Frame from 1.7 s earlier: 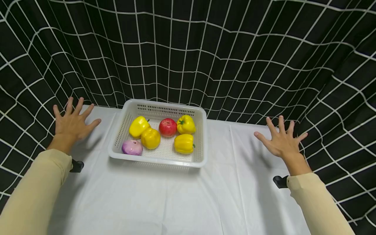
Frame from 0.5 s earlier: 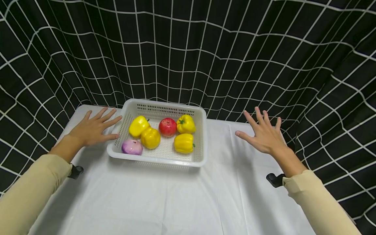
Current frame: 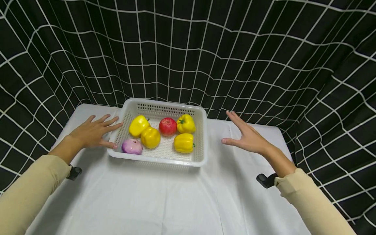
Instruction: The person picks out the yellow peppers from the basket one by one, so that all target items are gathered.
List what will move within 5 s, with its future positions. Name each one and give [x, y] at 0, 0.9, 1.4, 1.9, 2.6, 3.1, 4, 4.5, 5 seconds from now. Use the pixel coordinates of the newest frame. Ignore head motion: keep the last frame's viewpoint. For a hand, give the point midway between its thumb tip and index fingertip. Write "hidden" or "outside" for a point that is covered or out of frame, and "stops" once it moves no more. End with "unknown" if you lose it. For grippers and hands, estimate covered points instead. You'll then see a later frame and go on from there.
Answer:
yellow bell pepper: [184, 143] [184, 143] [184, 143] [184, 143] [184, 143] [184, 143] [183, 136] [208, 132] [233, 124]
right hand: [229, 125] [205, 126] [195, 130] [190, 135] [191, 137] [190, 138] [191, 133] [213, 129] [236, 122]

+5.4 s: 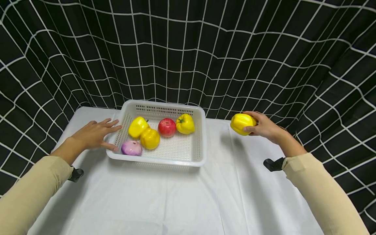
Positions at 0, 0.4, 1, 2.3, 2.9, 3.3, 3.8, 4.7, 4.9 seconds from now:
yellow bell pepper: [243, 124] [253, 132] [256, 144] stops
right hand: [245, 121] [254, 128] [260, 138] [262, 116] [234, 106] [212, 107] [197, 114] [192, 117] [192, 118]

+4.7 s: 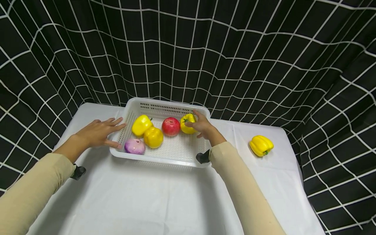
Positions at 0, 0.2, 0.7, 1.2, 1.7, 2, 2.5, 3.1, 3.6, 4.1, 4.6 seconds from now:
yellow bell pepper: [189, 123] [188, 123] [188, 124] [187, 123] [186, 124] [194, 122] [215, 119] [235, 133] [241, 140] [243, 142] [237, 143]
right hand: [197, 117] [196, 118] [197, 118] [195, 118] [196, 120] [203, 117] [223, 114] [241, 126] [246, 134] [247, 135] [242, 138]

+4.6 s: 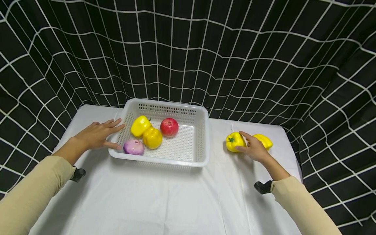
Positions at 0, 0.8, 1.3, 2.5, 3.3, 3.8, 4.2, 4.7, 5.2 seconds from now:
yellow bell pepper: [235, 142] [226, 142] [229, 143] stops
right hand: [241, 137] [239, 139] [241, 139] [201, 116] [170, 127] [164, 130] [163, 132] [162, 134] [163, 140]

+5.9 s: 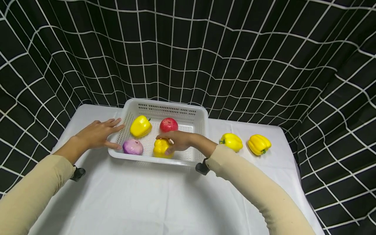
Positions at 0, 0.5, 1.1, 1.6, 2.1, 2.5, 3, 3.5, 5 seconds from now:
yellow bell pepper: [163, 149] [183, 149] [211, 141] [238, 138] [250, 150] [255, 156] [257, 161] stops
right hand: [172, 143] [190, 144] [216, 138] [242, 134] [254, 143] [258, 149] [261, 154] [262, 156] [247, 115]

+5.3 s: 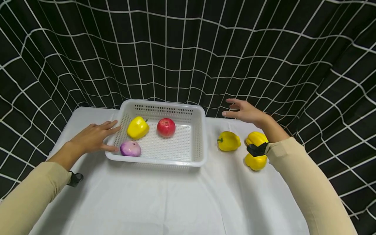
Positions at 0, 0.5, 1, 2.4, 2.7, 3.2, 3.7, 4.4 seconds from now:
right hand: [229, 108] [205, 109] [184, 113] [160, 123] [155, 124] [153, 125] [152, 127] [153, 128]

